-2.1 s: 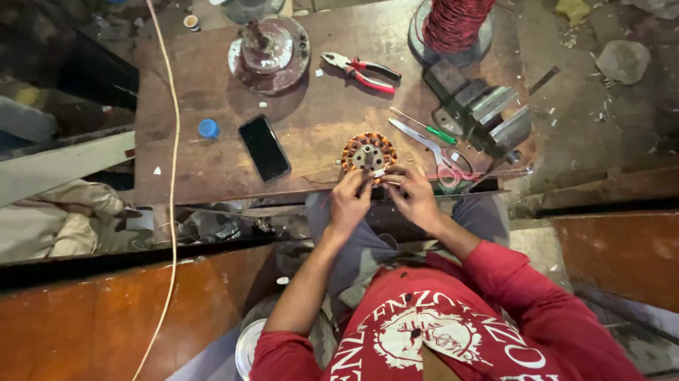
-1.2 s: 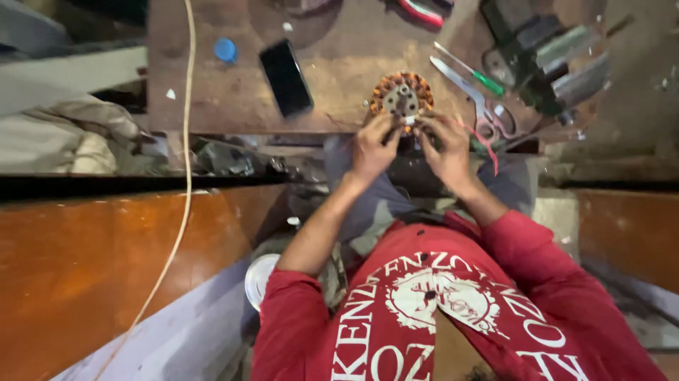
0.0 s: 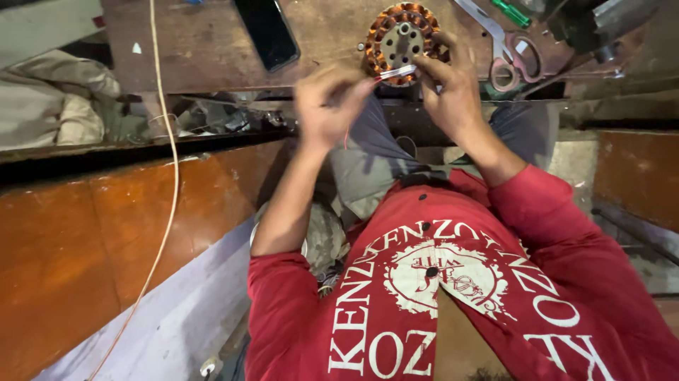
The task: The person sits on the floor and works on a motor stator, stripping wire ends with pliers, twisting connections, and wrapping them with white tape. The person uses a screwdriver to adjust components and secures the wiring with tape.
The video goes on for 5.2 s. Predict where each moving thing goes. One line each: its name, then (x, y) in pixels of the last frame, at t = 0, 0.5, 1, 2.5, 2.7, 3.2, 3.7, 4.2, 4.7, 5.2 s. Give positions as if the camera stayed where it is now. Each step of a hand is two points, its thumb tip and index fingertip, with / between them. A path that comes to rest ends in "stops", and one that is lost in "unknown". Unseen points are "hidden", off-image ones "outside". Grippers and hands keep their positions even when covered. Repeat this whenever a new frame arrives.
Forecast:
copper-wound motor stator: (403, 40) (410, 37) (411, 43) (403, 46) (403, 47) (398, 61) stops
spool of white thread: hidden hidden (436, 86) (420, 99) (421, 96) (439, 100) (441, 93) (484, 108) (484, 98) (478, 103)
wooden workbench drawer: (490, 95) (490, 95) (502, 87) (494, 90) (478, 96) stops
left hand: (369, 98)/(367, 92) (403, 79)/(406, 67) (399, 79)/(404, 65) (399, 76)/(400, 62) (402, 79)/(396, 58) (377, 115)/(371, 103) (435, 138)/(429, 106) (440, 161)/(412, 92) (450, 130)/(455, 122) (424, 127)/(427, 127)
right hand: (419, 74)/(415, 57) (425, 75)/(420, 54) (466, 101)/(468, 92) (432, 108)/(431, 99) (425, 108)/(432, 107) (425, 119)/(448, 106) (437, 103)/(450, 97) (531, 118)/(520, 114) (515, 125)/(510, 115) (500, 132)/(504, 119)

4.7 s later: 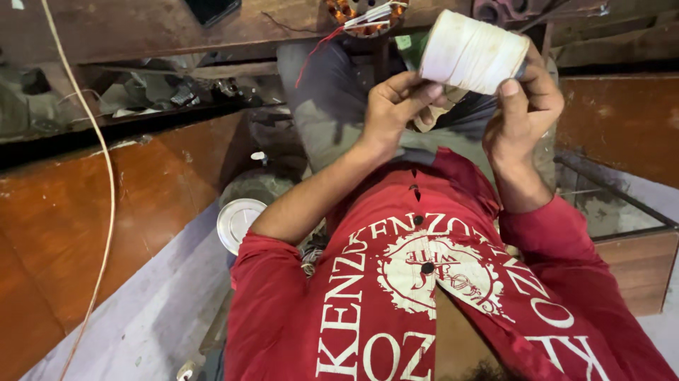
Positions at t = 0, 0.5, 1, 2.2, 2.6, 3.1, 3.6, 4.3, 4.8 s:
spool of white thread: (474, 53) (466, 59) (463, 77) (409, 63) hidden hidden hidden hidden hidden
wooden workbench drawer: (451, 55) (451, 55) (451, 55) (477, 59) (459, 47) stops
left hand: (434, 91)/(439, 83) (406, 89)/(409, 89) (399, 73)/(397, 79) (368, 129)/(360, 135) (394, 142)/(387, 147) (381, 99)/(371, 84) (397, 72)/(398, 46) (373, 45)/(371, 27) (378, 37)/(375, 24)
right hand: (508, 84)/(502, 73) (490, 93)/(493, 78) (501, 89)/(503, 80) (451, 92)/(474, 57) (447, 68)/(487, 20) (436, 115)/(439, 115) (400, 68)/(406, 62) (400, 57)/(408, 56) (394, 51)/(402, 48)

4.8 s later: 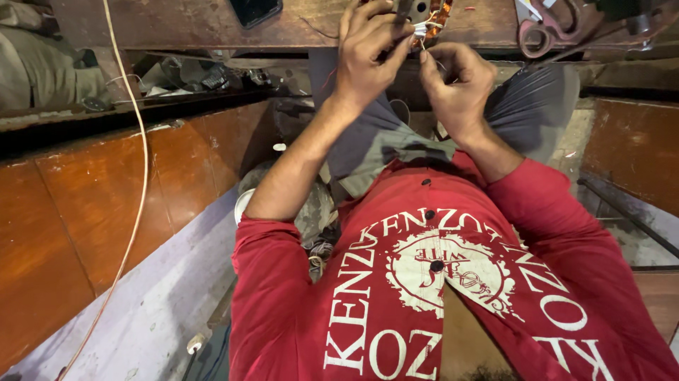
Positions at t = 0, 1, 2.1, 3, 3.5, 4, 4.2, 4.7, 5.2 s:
copper-wound motor stator: (414, 13) (417, 12) (421, 21) (418, 24) (420, 18) (413, 22) (415, 28) (408, 33) (412, 26)
green-handled screwdriver: hidden hidden hidden hidden hidden (506, 20) (460, 86) (448, 82) (441, 83)
right hand: (425, 54)/(433, 52) (418, 41)/(426, 38) (425, 46)/(435, 46) (426, 44)/(434, 42) unknown

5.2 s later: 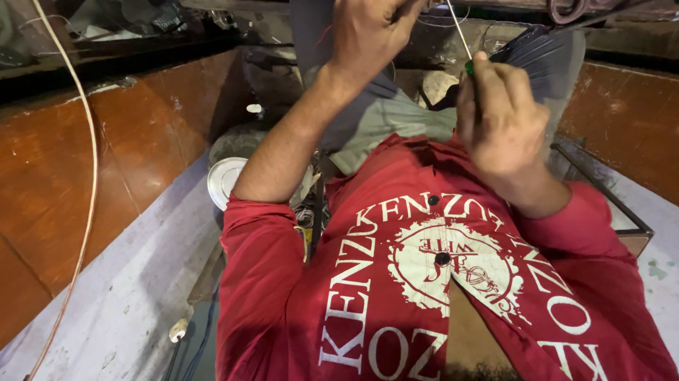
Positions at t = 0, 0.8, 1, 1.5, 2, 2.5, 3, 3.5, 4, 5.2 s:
green-handled screwdriver: (469, 64) (556, 2) hidden hidden hidden hidden hidden hidden hidden hidden
right hand: (470, 82)/(480, 61) (545, 27)/outside outside (440, 16)/(449, 13) (448, 37)/(455, 36) (444, 30)/(450, 28) (449, 24)/(458, 22) (450, 31)/(462, 32) (445, 19)/(456, 18) (446, 11)/outside

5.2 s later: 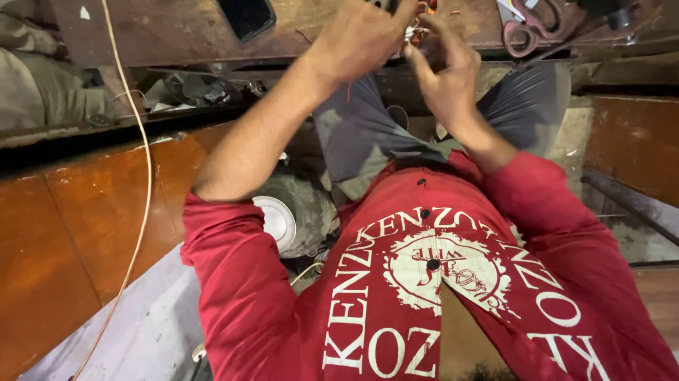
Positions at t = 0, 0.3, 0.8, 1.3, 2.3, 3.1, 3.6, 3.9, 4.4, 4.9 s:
copper-wound motor stator: (416, 21) (395, 10) (404, 8) (400, 10) (396, 17) (379, 32) (387, 23) (385, 25) (389, 13) (391, 16)
left hand: (406, 32)/outside (407, 53)/(404, 41) (405, 49)/(402, 29) (393, 81)/(388, 73) (390, 53)/(397, 34) (393, 73)/(383, 62) (396, 75)/(393, 75) (393, 74)/(391, 75) (399, 78)/(397, 72) (392, 80)/(394, 71)
right hand: (410, 50)/(422, 20) (420, 58)/(414, 31) (425, 44)/(421, 33) (428, 44)/(435, 15) (413, 46)/(412, 26) (408, 41)/(404, 24) (416, 64)/(418, 48) (422, 24)/(420, 23) (422, 37)/(416, 23) (439, 3)/(432, 0)

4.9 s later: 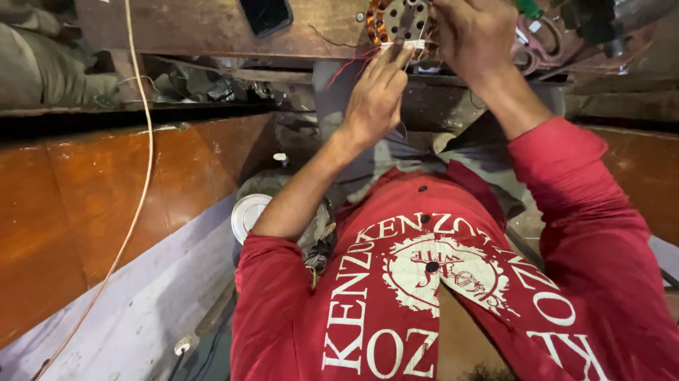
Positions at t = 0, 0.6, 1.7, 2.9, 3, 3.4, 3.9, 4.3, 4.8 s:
copper-wound motor stator: (404, 21) (404, 11) stops
pink-handled scissors: (534, 40) (534, 40) (534, 40) (508, 42) (507, 66) (436, 76) (413, 60) (437, 53) (513, 11)
left hand: (400, 84)/(402, 75) (397, 41)/(397, 40) (403, 90)/(398, 79) (393, 71)/(383, 49) (388, 64)/(384, 48) (390, 59)/(385, 54) (397, 67)/(395, 62) (391, 71)/(385, 70) (429, 90)/(430, 87)
right hand: (450, 12)/(444, 9) (418, 42)/(438, 44) (412, 111)/(419, 99) (508, 72)/(529, 32) (495, 102)/(516, 42) (434, 120)/(446, 68) (407, 108)/(428, 59) (439, 100)/(455, 49) (466, 72)/(459, 48)

